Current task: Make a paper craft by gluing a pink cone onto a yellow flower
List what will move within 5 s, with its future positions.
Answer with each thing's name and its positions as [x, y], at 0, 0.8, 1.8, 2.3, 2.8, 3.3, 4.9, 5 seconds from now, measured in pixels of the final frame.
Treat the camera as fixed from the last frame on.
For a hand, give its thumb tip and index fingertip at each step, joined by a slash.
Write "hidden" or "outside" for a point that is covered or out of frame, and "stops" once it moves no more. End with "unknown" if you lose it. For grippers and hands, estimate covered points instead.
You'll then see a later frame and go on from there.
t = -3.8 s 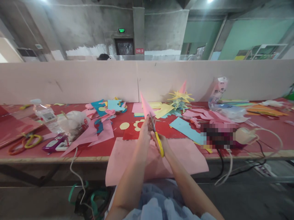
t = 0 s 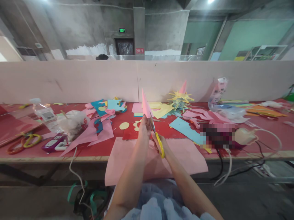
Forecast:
left hand: [145, 115]/[147, 115] [145, 115]/[147, 115] [144, 115]/[146, 114] [146, 115]/[147, 114] [146, 117]/[147, 116] [149, 116]/[153, 117] unknown

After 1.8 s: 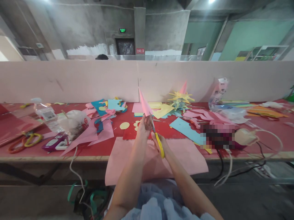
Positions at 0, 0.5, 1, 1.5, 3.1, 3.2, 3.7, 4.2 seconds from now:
left hand: [144, 115]/[146, 114] [146, 115]/[147, 114] [147, 117]/[148, 116] [149, 116]/[154, 117] unknown

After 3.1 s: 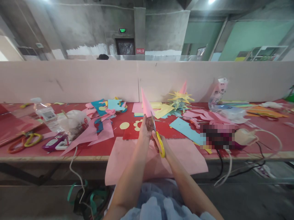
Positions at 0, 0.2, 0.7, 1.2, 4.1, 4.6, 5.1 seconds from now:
pink paper cone: hidden [147, 106] [147, 107] [148, 107] [138, 104] [140, 108] [143, 112]
yellow-handled scissors: [158, 137] [159, 137] [158, 138] [158, 138] hidden [173, 129] [174, 125]

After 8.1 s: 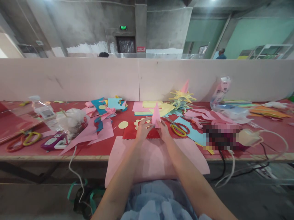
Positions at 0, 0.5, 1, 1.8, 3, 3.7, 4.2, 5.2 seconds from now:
pink paper cone: [156, 116] [154, 116] [150, 117] [147, 117] [146, 120] [147, 120] [147, 120] [143, 121]
left hand: [153, 126]/[155, 126] [153, 126]/[153, 125] [150, 123]/[146, 123] [150, 122]/[142, 116] [150, 120]/[148, 120] [151, 121]/[149, 120] [151, 121]/[149, 120] [145, 119]/[145, 120]
right hand: [158, 121]/[157, 120] [157, 121]/[155, 121] [162, 120]/[158, 120] [154, 123]/[154, 126] [154, 123]/[153, 126] [155, 122]/[155, 126] [156, 121]/[156, 125] [155, 122]/[152, 127]

